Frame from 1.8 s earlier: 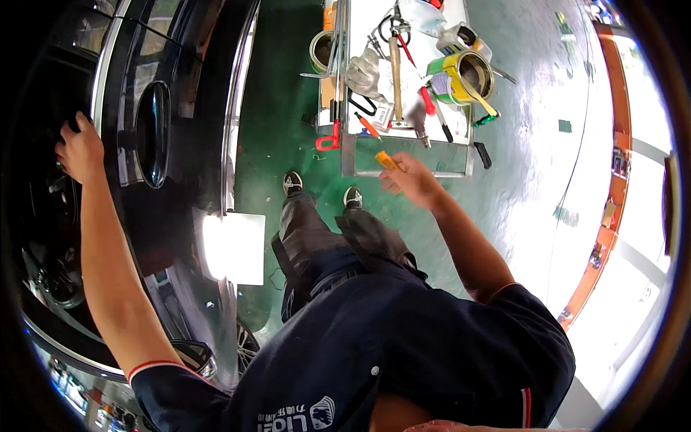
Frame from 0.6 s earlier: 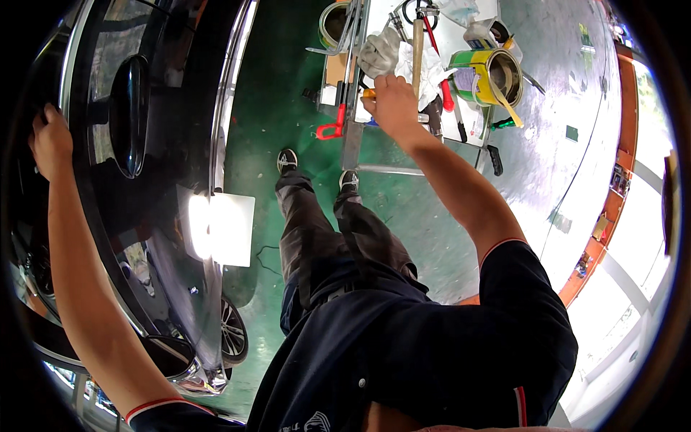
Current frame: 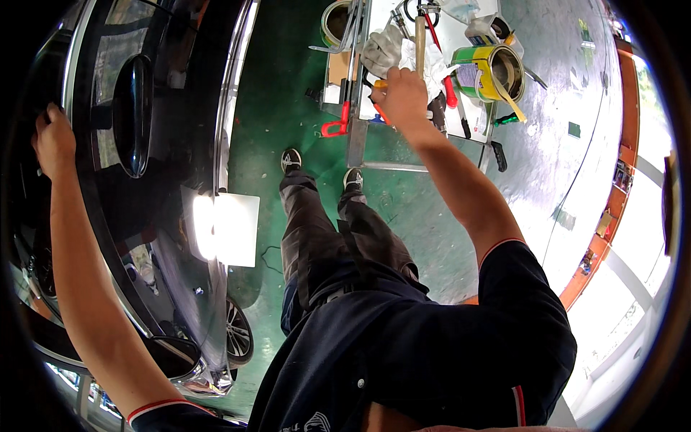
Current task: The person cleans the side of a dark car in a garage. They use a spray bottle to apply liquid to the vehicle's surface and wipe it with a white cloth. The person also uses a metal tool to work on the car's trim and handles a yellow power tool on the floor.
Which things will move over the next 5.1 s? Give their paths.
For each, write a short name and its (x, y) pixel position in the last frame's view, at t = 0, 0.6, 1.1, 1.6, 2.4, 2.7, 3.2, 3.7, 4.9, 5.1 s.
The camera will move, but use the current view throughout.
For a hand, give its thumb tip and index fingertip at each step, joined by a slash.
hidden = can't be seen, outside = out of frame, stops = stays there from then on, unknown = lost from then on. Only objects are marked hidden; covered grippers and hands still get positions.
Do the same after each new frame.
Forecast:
yellow utility knife: (381, 84) (379, 82) (381, 81) (384, 82) (381, 79) (383, 80) (390, 79) (383, 83) (394, 87) (398, 86)
right hand: (379, 91)/(392, 80) (377, 87)/(389, 74) (379, 88)/(389, 75) (381, 87)/(391, 74) (379, 85)/(389, 74) (381, 88)/(390, 75) (386, 87)/(398, 75) (379, 87)/(392, 78) (395, 91)/(403, 85) (398, 90)/(405, 85)

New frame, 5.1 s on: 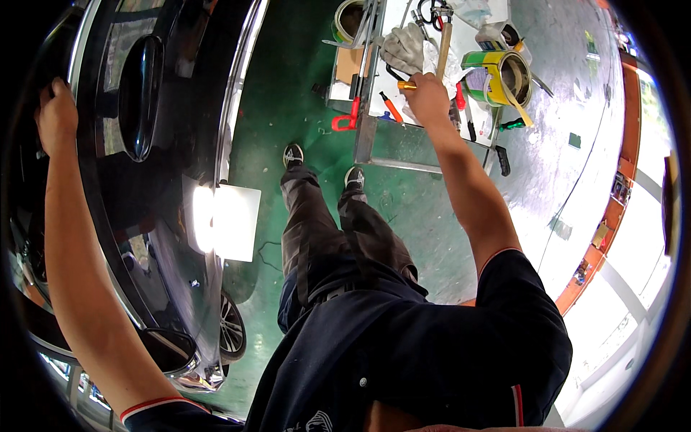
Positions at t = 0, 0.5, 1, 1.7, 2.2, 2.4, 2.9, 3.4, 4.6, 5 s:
yellow utility knife: (407, 85) (368, 191) hidden hidden hidden hidden hidden hidden hidden hidden
flat metal blade with black handle: (469, 113) (469, 113) (469, 113) (469, 113) (462, 108) (463, 106) (487, 126) (425, 92) (417, 83) (381, 78)
left hand: (59, 80)/(49, 82) (59, 81)/(49, 82) (56, 83)/(49, 85) (60, 86)/(56, 86) (58, 91)/(53, 89) (55, 95)/(50, 91) (59, 91)/(51, 88) (57, 88)/(50, 91) (62, 89)/(55, 88) (63, 87)/(56, 87)
right hand: (406, 89)/(413, 84) (368, 197)/(370, 191) (410, 267)/(419, 276) (412, 268)/(418, 251) (465, 115)/(471, 113) (460, 116)/(466, 114) (490, 144)/(494, 138) (445, 110)/(439, 98) (440, 98)/(431, 83) (413, 89)/(404, 77)

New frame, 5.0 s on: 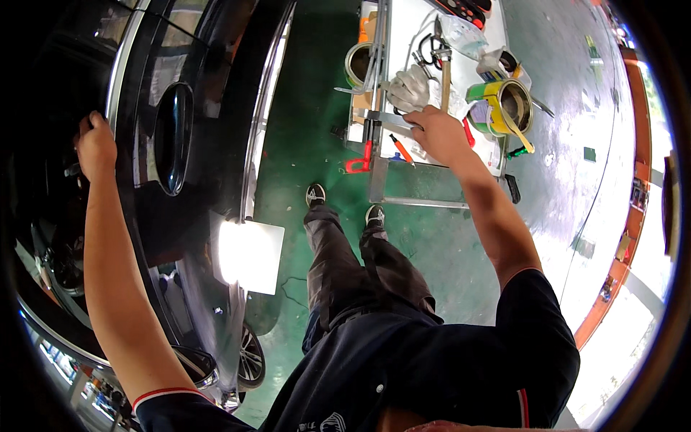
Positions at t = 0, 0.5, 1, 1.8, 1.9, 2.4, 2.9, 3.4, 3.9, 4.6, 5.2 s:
flat metal blade with black handle: (389, 121) (393, 158) (466, 153) (482, 151) stops
left hand: (99, 115)/(91, 113) (95, 114)/(91, 114) (94, 120)/(89, 118) (105, 114)/(98, 111) (98, 114)/(92, 114) (98, 110)/(89, 109) (296, 298)/(291, 292) (241, 257)/(243, 251) (322, 328)/(320, 328) (377, 357)/(380, 352) (368, 354)/(369, 354)
right hand: (419, 129)/(410, 118) (418, 179)/(417, 165) (469, 179)/(474, 173) (472, 186)/(478, 177) (452, 195)/(457, 186) (431, 194)/(432, 190) (444, 264)/(442, 267) (424, 208)/(426, 208) (443, 243)/(443, 244) (402, 210)/(400, 209) (460, 279)/(462, 274)

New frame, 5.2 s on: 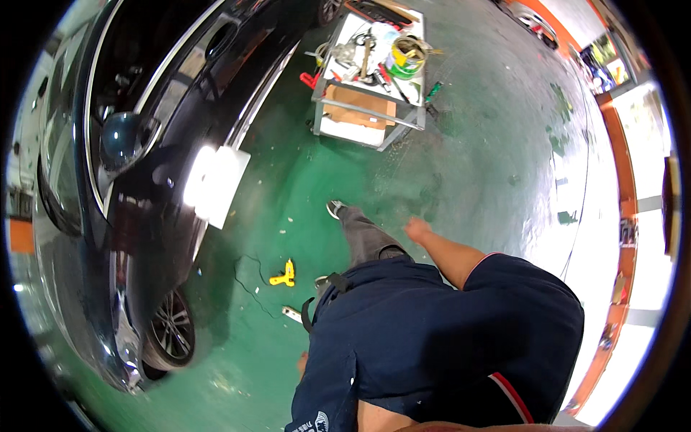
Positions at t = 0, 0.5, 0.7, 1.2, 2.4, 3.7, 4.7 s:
left hand: (302, 341)/(305, 343) (277, 312)/(283, 312) (321, 312)/(315, 315) (337, 302)/(333, 305) (440, 311)/(433, 312) (357, 285)/(350, 287) (317, 252)/(311, 255)
right hand: (407, 232)/(409, 229) (378, 211)/(380, 214) (385, 178)/(383, 182) (416, 213)/(419, 217) (368, 237)/(371, 237) (410, 142)/(407, 146) (364, 88)/(368, 91)

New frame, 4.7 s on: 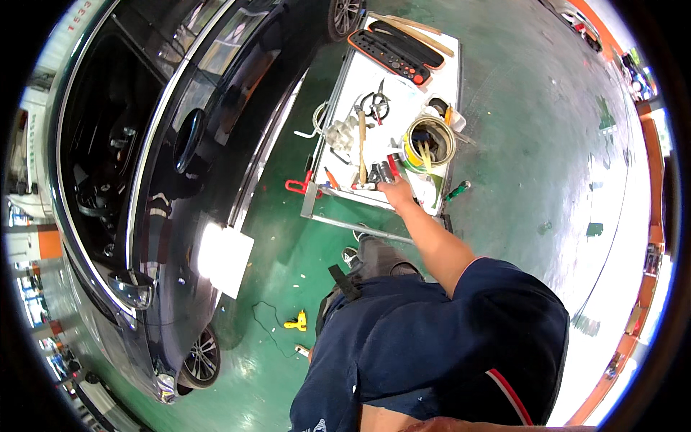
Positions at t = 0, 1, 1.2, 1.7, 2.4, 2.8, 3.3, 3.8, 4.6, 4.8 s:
metal slide hammer dent puller: (387, 174) (315, 248) (304, 265) (258, 306) (213, 311) (213, 297) (203, 296) stops
left hand: (322, 342)/(316, 342) (313, 329)/(318, 328) (327, 351)/(330, 350) (322, 367)/(326, 365) (199, 292)/(206, 287) (207, 279)/(211, 276) (195, 279)/(200, 274) stops
right hand: (380, 186)/(387, 182) (365, 249)/(364, 241) (354, 263)/(356, 257) (306, 304)/(304, 296) (247, 315)/(251, 305) (244, 313)/(250, 302) (241, 312)/(245, 304) (235, 306)/(237, 298) (248, 316)/(250, 308) (242, 310)/(243, 301)

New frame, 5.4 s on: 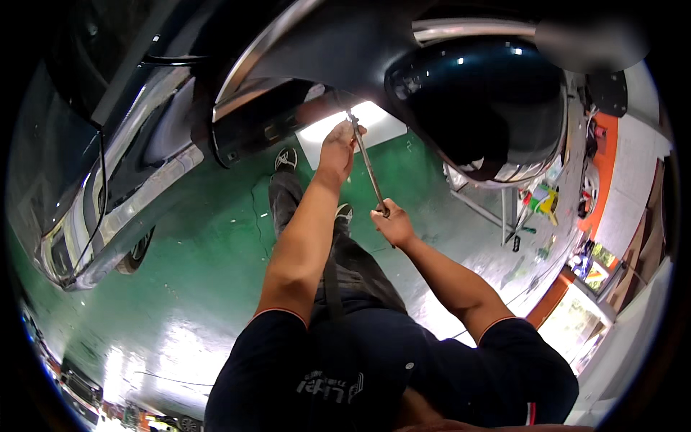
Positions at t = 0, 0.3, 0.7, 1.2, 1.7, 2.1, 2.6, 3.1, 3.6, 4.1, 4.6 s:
metal slide hammer dent puller: (369, 168) (378, 182) (368, 173) (401, 249) (411, 228) (457, 243) (509, 243) (528, 227) (517, 210) (527, 178) (526, 183)
small blue pulling tab: (351, 117) (351, 117) (376, 139) (403, 166) (426, 189) (476, 223) (540, 228) (544, 201) (527, 187) (510, 173) (495, 162)
left hand: (347, 131)/(357, 132) (344, 123)/(356, 124) (344, 122)/(353, 123) (380, 204)/(386, 207) (405, 180)/(409, 179) (457, 208)/(460, 206) (533, 214)/(532, 216) (540, 192)/(541, 201) (514, 175)/(510, 177) (509, 155)/(503, 146) (493, 173)/(485, 165)
right hand: (372, 210)/(379, 211) (345, 145)/(351, 151) (367, 191)/(372, 195) (409, 280)/(412, 285) (401, 261)/(403, 263) (439, 265)/(436, 265) (480, 260)/(470, 263) (500, 248)/(490, 253) (506, 233)/(499, 241) (512, 199)/(517, 191) (513, 183)/(516, 173)

